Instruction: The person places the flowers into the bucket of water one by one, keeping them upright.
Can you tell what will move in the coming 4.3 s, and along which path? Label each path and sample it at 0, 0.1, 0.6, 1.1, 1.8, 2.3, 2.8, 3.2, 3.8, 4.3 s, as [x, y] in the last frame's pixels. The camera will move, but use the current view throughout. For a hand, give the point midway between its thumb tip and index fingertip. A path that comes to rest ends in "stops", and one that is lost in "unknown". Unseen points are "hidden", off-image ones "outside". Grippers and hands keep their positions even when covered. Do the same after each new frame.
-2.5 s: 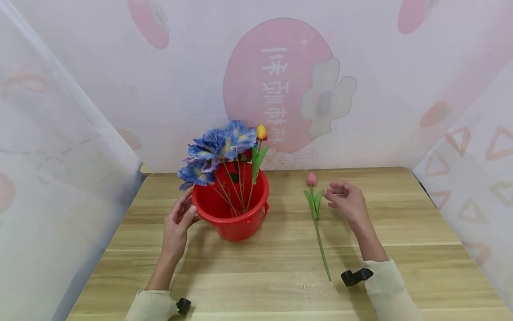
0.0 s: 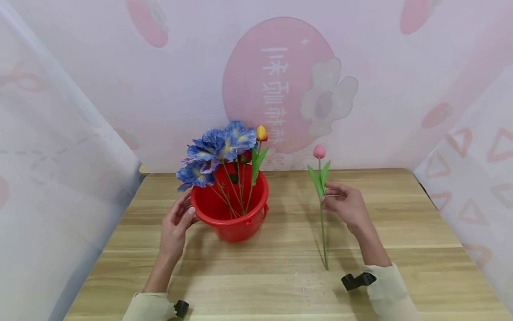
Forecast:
pink tulip: [321, 204] [322, 200] [320, 186] [306, 163] [294, 146] [279, 141] [261, 155] [255, 166] [252, 176] [250, 184]
right hand: [312, 190] [314, 188] [313, 173] [300, 149] [288, 134] [273, 129] [254, 145] [247, 156] [245, 165] [262, 167]

